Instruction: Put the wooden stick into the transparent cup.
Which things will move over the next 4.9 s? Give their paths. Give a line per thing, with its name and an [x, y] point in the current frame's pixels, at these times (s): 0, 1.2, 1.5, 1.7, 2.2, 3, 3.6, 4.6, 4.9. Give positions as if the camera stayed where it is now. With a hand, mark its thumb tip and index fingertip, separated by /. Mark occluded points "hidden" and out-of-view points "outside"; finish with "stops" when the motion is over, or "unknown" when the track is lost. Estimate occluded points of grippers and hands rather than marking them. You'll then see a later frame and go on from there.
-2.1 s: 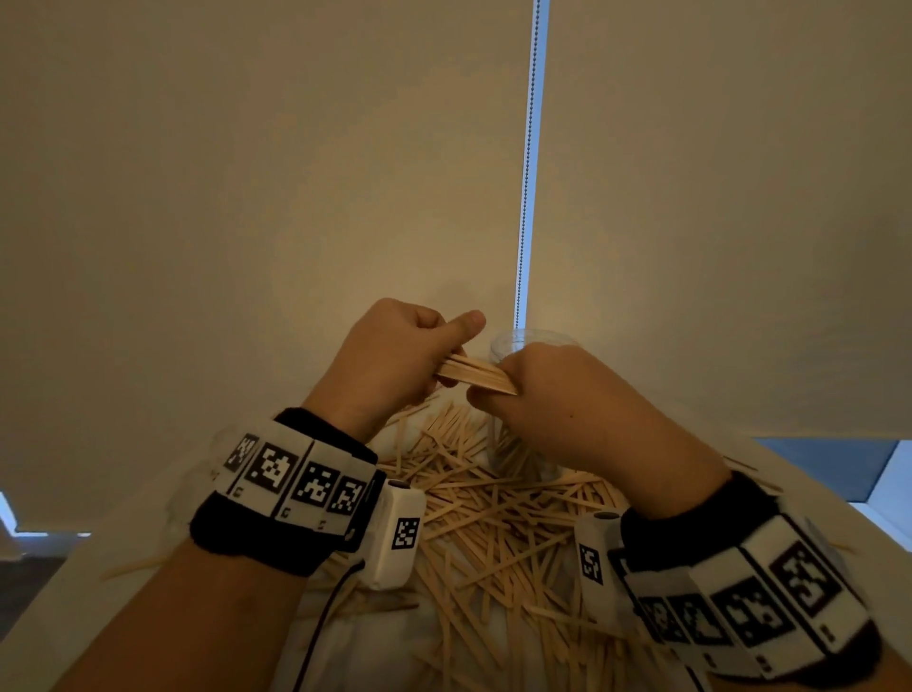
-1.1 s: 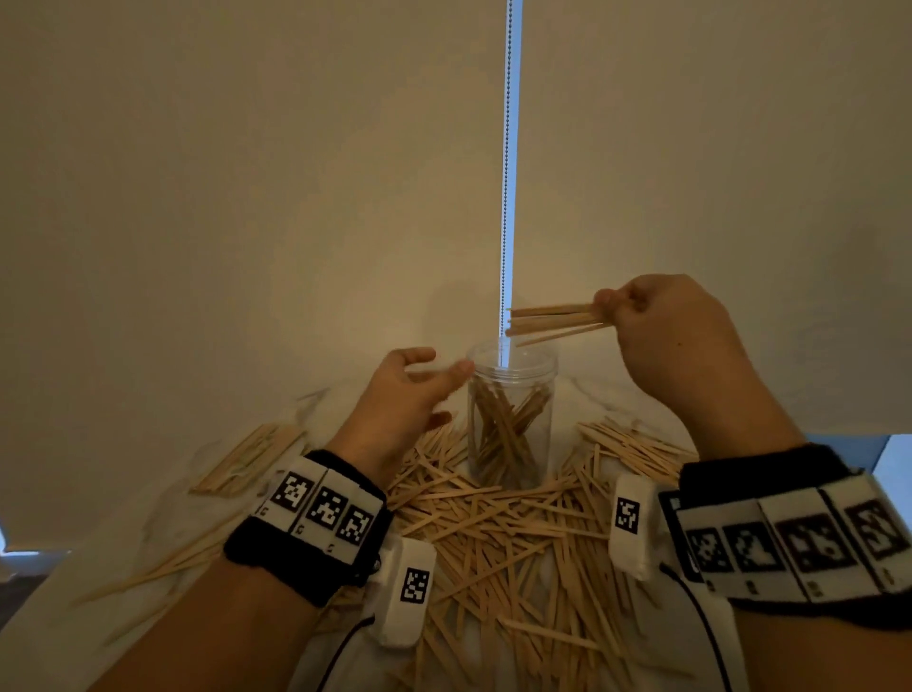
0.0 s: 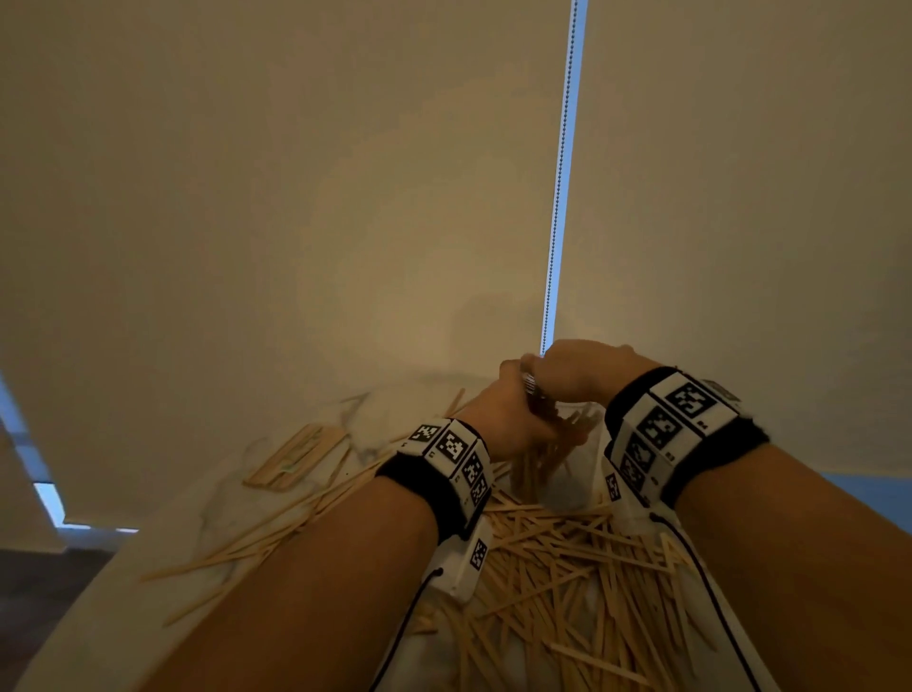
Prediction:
bundle of wooden sticks: hidden hidden hidden hidden hidden hidden [499, 542] [447, 417] [403, 399]
left hand: [571, 438]/[528, 370] outside outside/[547, 689] outside outside [360, 670]/outside [535, 478]/[495, 538] [463, 396]/[474, 434] [409, 371]/[419, 383]
right hand: [530, 362]/[540, 382] [584, 653]/[639, 658] [575, 670]/[634, 645] [585, 679]/[647, 668] outside [650, 688]/outside [496, 598]/[501, 602] [452, 461]/[462, 480] [424, 460]/[443, 469]

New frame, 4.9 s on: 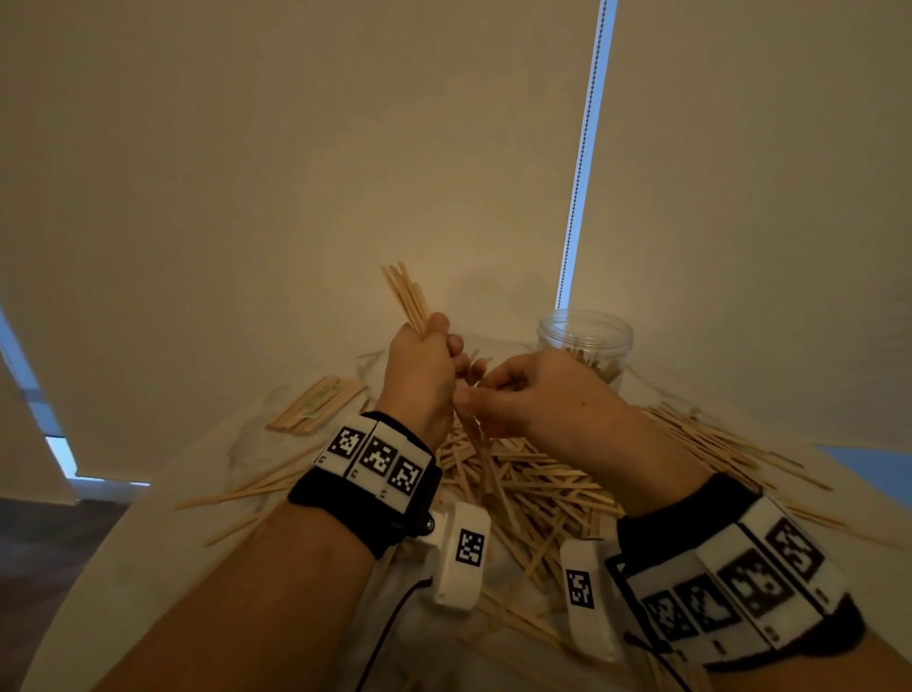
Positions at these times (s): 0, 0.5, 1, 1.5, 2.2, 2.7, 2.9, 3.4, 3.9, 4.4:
bundle of wooden sticks: [435, 340] [529, 317] [580, 319] [430, 308] [499, 322] [465, 321] [488, 317] [486, 365] [527, 384] [530, 351]
left hand: [438, 315]/[449, 327] [537, 305]/[576, 342] [572, 296]/[582, 375] [391, 251]/[440, 295] [536, 290]/[528, 344] [459, 290]/[480, 298] [488, 296]/[512, 301] [445, 281]/[468, 300] [549, 336]/[520, 363] [510, 300]/[498, 343]
right hand: [458, 395]/[475, 406] [558, 287]/[544, 277] [583, 250]/[566, 236] [493, 415]/[499, 447] [521, 350]/[510, 368] [481, 376]/[502, 397] [503, 369]/[491, 364] [494, 393]/[520, 412] [524, 412]/[531, 388] [556, 372]/[566, 357]

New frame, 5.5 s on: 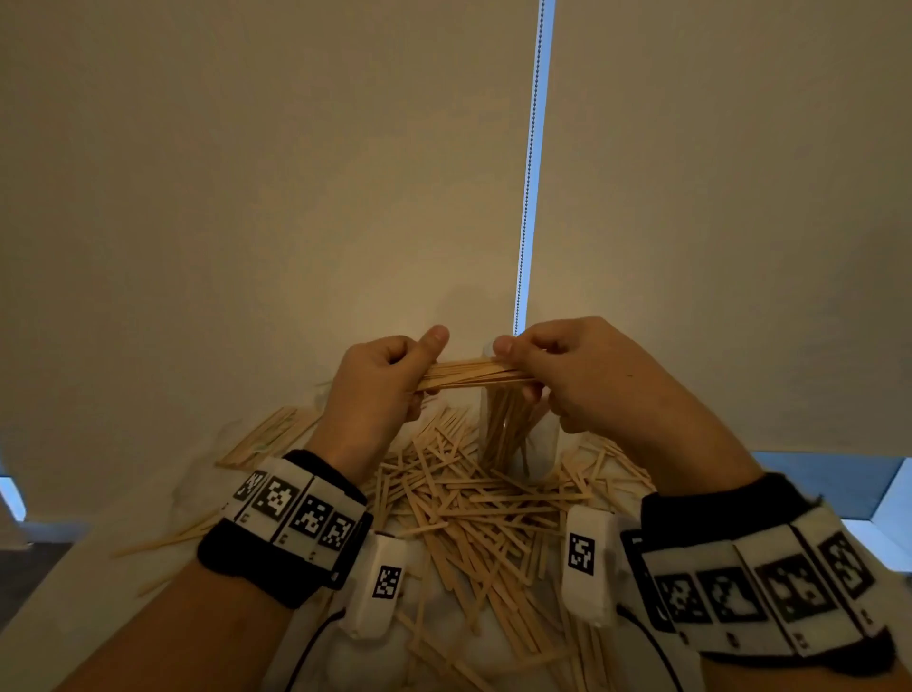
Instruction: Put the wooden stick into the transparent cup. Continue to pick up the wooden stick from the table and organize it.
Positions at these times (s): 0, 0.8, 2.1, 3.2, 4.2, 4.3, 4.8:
bundle of wooden sticks: [475, 374] [525, 375] hidden hidden hidden hidden hidden
bundle of wooden sticks: hidden hidden hidden hidden [559, 578] [557, 564] [486, 412]
left hand: [442, 325]/[433, 379] [551, 408]/[475, 317] [346, 470]/[306, 447] [303, 616]/[287, 572] [331, 516]/[314, 559] [346, 495]/[338, 527] [396, 344]/[408, 396]
right hand: [496, 330]/[501, 374] [533, 323]/[543, 322] [497, 348]/[524, 376] [509, 655]/[552, 639] [587, 629]/[616, 655] [590, 620]/[615, 645] [470, 439]/[473, 449]

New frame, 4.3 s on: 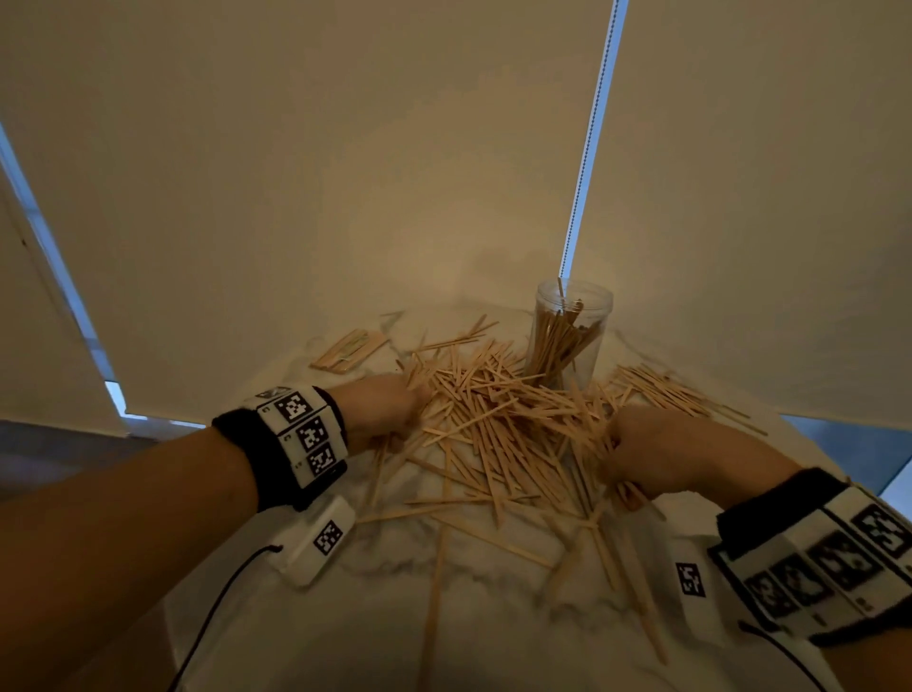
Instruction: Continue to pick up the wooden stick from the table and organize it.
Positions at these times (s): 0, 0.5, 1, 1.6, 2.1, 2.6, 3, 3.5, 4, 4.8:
bundle of wooden sticks: [590, 442] [546, 327] [470, 298] [487, 289] [570, 275] [560, 287] [496, 260] [507, 259] [529, 290] [531, 284]
left hand: [427, 387]/[421, 408] [486, 266]/[480, 315] [478, 271]/[489, 299] [498, 271]/[512, 296] [581, 279]/[584, 309] [582, 284]/[568, 317] [488, 213]/[498, 235] [478, 197]/[485, 207] [520, 222]/[537, 260] [511, 228]/[518, 280]
right hand: [611, 478]/[627, 497] [532, 346]/[533, 355] [481, 339]/[479, 337] [539, 293]/[536, 291] [597, 196]/[616, 182] [567, 230]/[552, 259] [496, 298]/[512, 274] [511, 277]/[526, 308] [522, 314]/[539, 326] [526, 289]/[546, 287]

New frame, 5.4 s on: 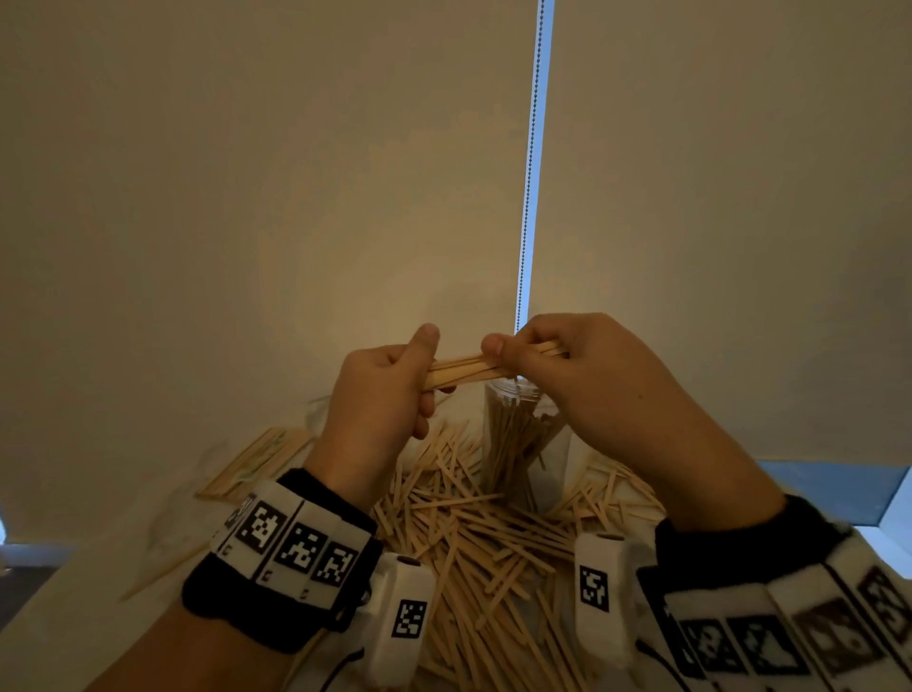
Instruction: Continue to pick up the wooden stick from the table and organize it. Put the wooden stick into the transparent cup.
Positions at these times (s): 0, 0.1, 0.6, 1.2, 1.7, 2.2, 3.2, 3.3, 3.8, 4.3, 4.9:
bundle of wooden sticks: [476, 368] [500, 373] [583, 349] [534, 374] hidden hidden hidden hidden hidden hidden hidden
bundle of wooden sticks: hidden hidden hidden hidden hidden hidden hidden hidden hidden [512, 519] [468, 469]
left hand: [431, 321]/[453, 382] [457, 330]/[486, 382] [569, 404]/[472, 340] [558, 423]/[508, 360] [554, 442]/[476, 369] [341, 609]/[263, 608] [426, 580]/[388, 575] [435, 556]/[382, 569] [440, 616]/[379, 581] [363, 548]/[362, 574] [401, 437]/[410, 454]
right hand: [489, 329]/[501, 371] [526, 322]/[537, 367] [591, 311]/[620, 338] [542, 320]/[550, 345] [524, 336]/[542, 369] [475, 578]/[548, 559] [458, 645]/[482, 592] [455, 663]/[481, 598] [501, 644]/[518, 621] [518, 553]/[537, 578] [449, 469]/[453, 483]

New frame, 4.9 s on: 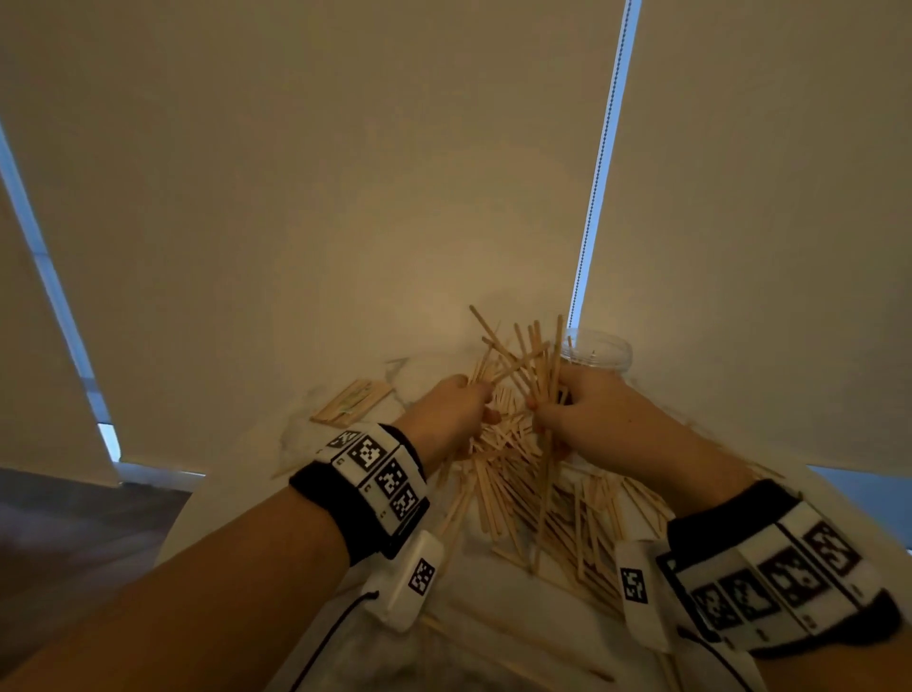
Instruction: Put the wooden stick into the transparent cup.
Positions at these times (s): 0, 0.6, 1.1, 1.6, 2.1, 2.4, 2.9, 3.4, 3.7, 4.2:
bundle of wooden sticks: [543, 399] [485, 363] [457, 359] [449, 332] [516, 328] [508, 325] [516, 330] [506, 335] [514, 335] [512, 324]
single wooden stick: hidden hidden hidden [430, 330] [476, 319] [468, 319] [484, 331] [472, 334] [497, 329] [594, 290]
left hand: [485, 381]/[488, 396] [516, 348]/[511, 376] [453, 346]/[461, 354] [461, 343]/[467, 346] [523, 346]/[530, 349] [519, 337]/[523, 341] [529, 317]/[540, 337] [516, 321]/[534, 337] [534, 339]/[543, 341] [526, 316]/[534, 342]
right hand: [530, 398]/[530, 409] [486, 409]/[477, 396] [498, 406]/[506, 393] [549, 327]/[547, 309] [542, 347]/[537, 346] [544, 353]/[541, 364] [522, 344]/[513, 350] [532, 327]/[547, 320] [518, 325]/[509, 298] [578, 263]/[587, 250]

